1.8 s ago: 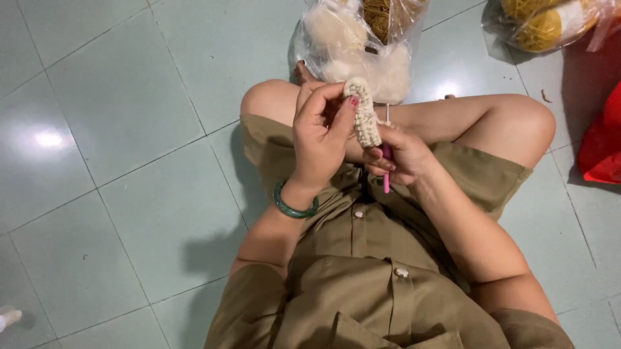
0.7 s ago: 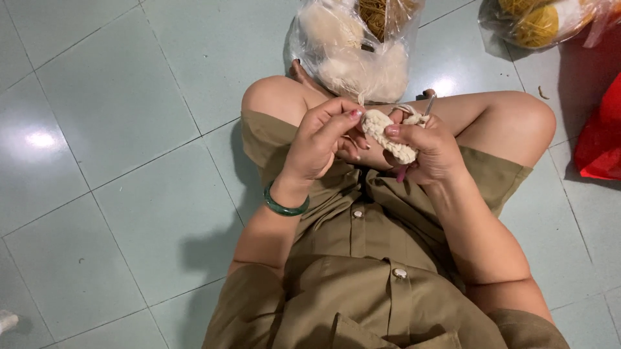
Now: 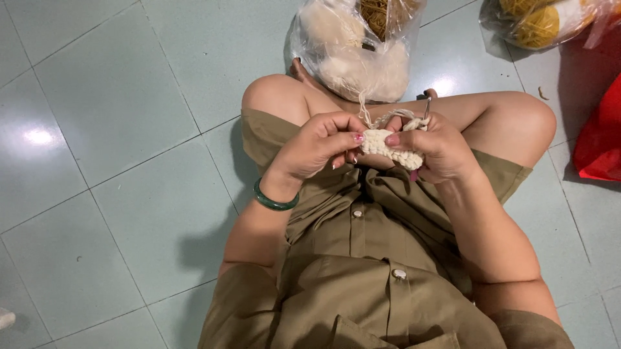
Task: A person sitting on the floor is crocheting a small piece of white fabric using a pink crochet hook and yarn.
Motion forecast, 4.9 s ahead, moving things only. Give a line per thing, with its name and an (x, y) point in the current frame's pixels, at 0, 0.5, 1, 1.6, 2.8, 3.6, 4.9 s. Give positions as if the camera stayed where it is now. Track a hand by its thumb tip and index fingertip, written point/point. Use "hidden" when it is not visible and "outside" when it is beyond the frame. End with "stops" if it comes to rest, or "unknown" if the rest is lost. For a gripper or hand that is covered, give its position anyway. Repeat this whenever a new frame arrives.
white crocheted strip: (388, 148) (388, 143) (390, 139) (387, 142) (383, 148) (373, 137) (369, 143)
pink crochet hook: (421, 139) (421, 137) (426, 134) (424, 136) (417, 138) (413, 173) (405, 140)
left hand: (360, 137)/(366, 139) (362, 131)/(354, 131) (360, 134)/(365, 131) (349, 134)/(357, 133) (365, 133)/(369, 131) (357, 134)/(353, 109) (346, 134)/(345, 107)
right hand: (388, 141)/(394, 137) (387, 135)/(391, 132) (393, 131)/(398, 128) (387, 134)/(393, 133) (378, 139)/(381, 134) (383, 161)/(385, 150) (373, 146)/(382, 145)

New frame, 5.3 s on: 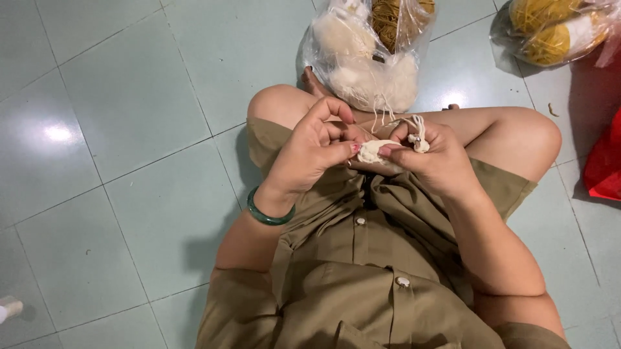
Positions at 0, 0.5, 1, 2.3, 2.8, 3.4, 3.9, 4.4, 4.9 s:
white crocheted strip: (378, 151) (378, 144) (375, 130) (364, 111) (365, 108) (366, 111) (375, 117) (377, 123) (375, 127)
pink crochet hook: (414, 145) (417, 143) (413, 139) (430, 122) (432, 105) (427, 82) (429, 77) (424, 82) (416, 86)
left hand: (356, 145)/(349, 115) (357, 134)/(355, 116) (375, 131)/(375, 110) (308, 111)/(307, 102) (309, 142)/(319, 120) (322, 158)/(332, 136) (338, 172)/(345, 154) (338, 178)/(345, 162) (343, 182)/(348, 171)
right hand: (383, 155)/(392, 150) (379, 150)/(391, 143) (372, 141)/(383, 136) (425, 97)/(414, 97) (436, 110)/(417, 72) (426, 81)/(421, 66) (429, 72)/(425, 58) (429, 80)/(422, 68) (423, 84)/(418, 73)

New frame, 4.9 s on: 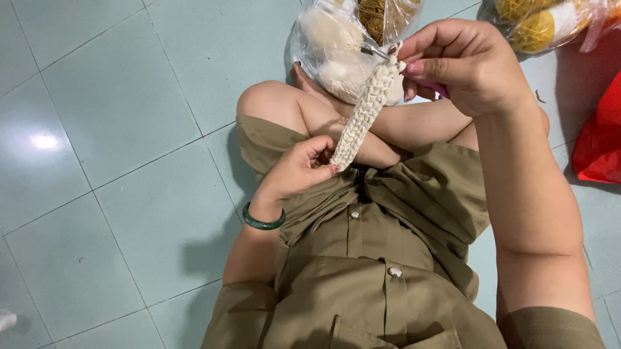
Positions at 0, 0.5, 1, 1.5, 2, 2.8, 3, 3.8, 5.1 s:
white crocheted strip: (366, 113) (361, 95) (334, 90) (364, 101) (365, 158) (356, 130) (353, 148) (349, 137) (357, 126)
pink crochet hook: (406, 69) (416, 60) (403, 68) (399, 90) (391, 134) (381, 115) (380, 119) (386, 122) (404, 110)
left hand: (336, 172)/(340, 160) (320, 152)/(326, 131) (275, 137)/(276, 111) (310, 151)/(319, 121) (344, 147)/(346, 125) (358, 127)/(369, 109) (355, 135)/(366, 108) (348, 140)/(352, 109) (360, 142)/(363, 93)
right hand: (413, 67)/(407, 55) (420, 56)/(415, 39) (406, 59)/(397, 41) (401, 91)/(396, 67) (399, 133)/(402, 111) (387, 119)/(386, 97) (385, 122)/(383, 109) (378, 118)/(377, 128) (380, 110)/(392, 118)

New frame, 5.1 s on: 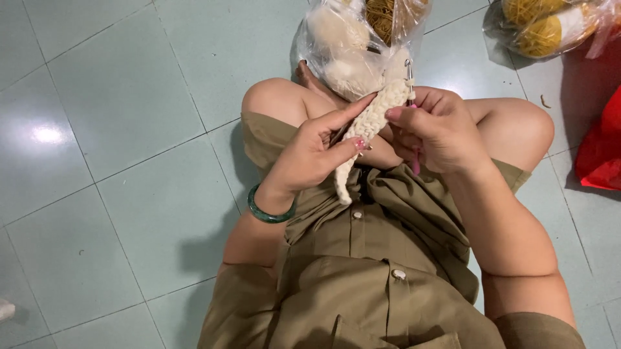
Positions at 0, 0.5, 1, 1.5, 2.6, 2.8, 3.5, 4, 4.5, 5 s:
white crocheted strip: (365, 129) (362, 127) (367, 130) (369, 128) (379, 122) (384, 115) (390, 100) (391, 96) (395, 90) (397, 87)
pink crochet hook: (412, 114) (411, 116) (410, 121) (411, 126) (417, 124) (412, 128) (417, 123) (427, 119) (428, 121) (427, 125)
left hand: (367, 146)/(373, 97) (358, 121)/(371, 113) (369, 117)/(376, 109) (372, 117)/(377, 100) (382, 135)/(389, 99) (372, 127)/(382, 95) (382, 114)/(373, 109) (379, 126)/(379, 89) (383, 122)/(379, 80) (380, 128)/(375, 80)
right hand: (388, 114)/(401, 122) (383, 117)/(394, 120) (378, 123)/(390, 124) (381, 125)/(392, 131) (388, 129)/(398, 132) (384, 136)/(394, 139) (387, 125)/(396, 130) (396, 123)/(403, 126) (397, 126)/(401, 126) (395, 130)/(398, 132)

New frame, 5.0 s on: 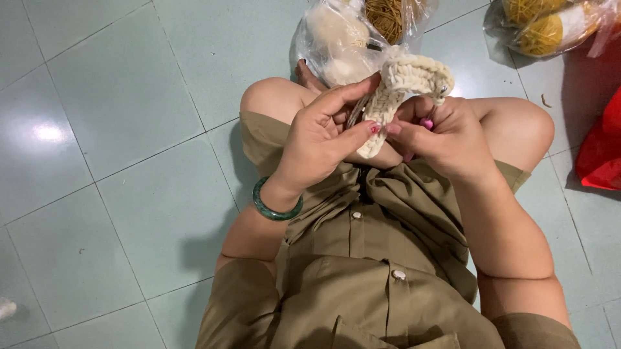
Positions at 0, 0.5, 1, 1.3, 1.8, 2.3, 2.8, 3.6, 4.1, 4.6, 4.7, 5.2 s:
white crocheted strip: (394, 87) (394, 87) (392, 93) (395, 105) (385, 83) (373, 118) (373, 123) (399, 181) (371, 150) (353, 182) (352, 182) (341, 183)
pink crochet hook: (425, 124) (423, 125) (418, 128) (417, 138) (406, 139) (408, 136) (399, 135) (427, 164) (403, 149) (412, 156) stops
left hand: (377, 128)/(371, 80) (382, 123)/(375, 72) (356, 116)/(338, 111) (370, 130)/(362, 134) (368, 135)/(367, 137) (368, 145)/(347, 81) (368, 138)/(362, 112) (375, 175)/(379, 166) (391, 149)/(389, 106) (385, 167)/(393, 114) (382, 169)/(391, 117) (376, 165)/(394, 119)
right hand: (392, 130)/(395, 132) (386, 132)/(391, 135) (382, 126)/(386, 133) (385, 122)/(389, 130) (382, 121)/(400, 135) (377, 140)/(382, 145) (397, 139)/(396, 103) (432, 166)/(418, 145) (403, 158)/(404, 122) (401, 158)/(407, 149) (407, 155)/(410, 151) (416, 143)/(421, 159)

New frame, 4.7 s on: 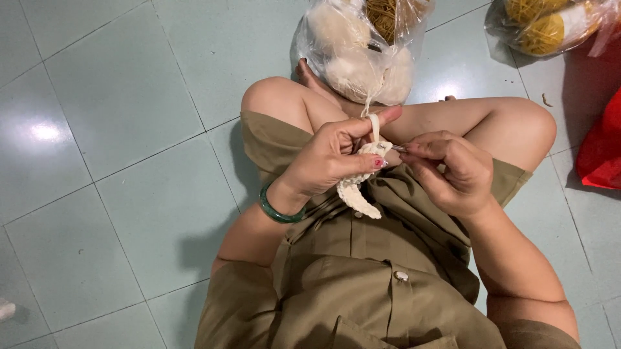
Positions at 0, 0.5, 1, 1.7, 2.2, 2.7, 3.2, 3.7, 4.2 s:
white crocheted strip: (351, 180) (341, 181) (341, 179) (391, 153) (391, 154) (388, 143) (396, 161) (388, 163) (383, 161)
pink crochet hook: (412, 153) (416, 151) (416, 155) (421, 147) (445, 140) (438, 134) (428, 144) (408, 153) (409, 157)
left hand: (382, 167)/(391, 114) (376, 162)/(394, 116) (370, 160)/(397, 118) (402, 159)/(396, 161) (395, 159)/(401, 153) (410, 144)/(406, 124) (391, 125)/(397, 121) (340, 99)/(343, 98) (361, 150)/(367, 145)
right hand: (407, 153)/(410, 148) (416, 141)/(421, 157) (418, 152)/(419, 163) (420, 142)/(416, 136) (449, 129)/(445, 123) (404, 141)/(416, 115) (389, 155)/(398, 154) (392, 156)/(397, 158) (400, 158)/(399, 155)

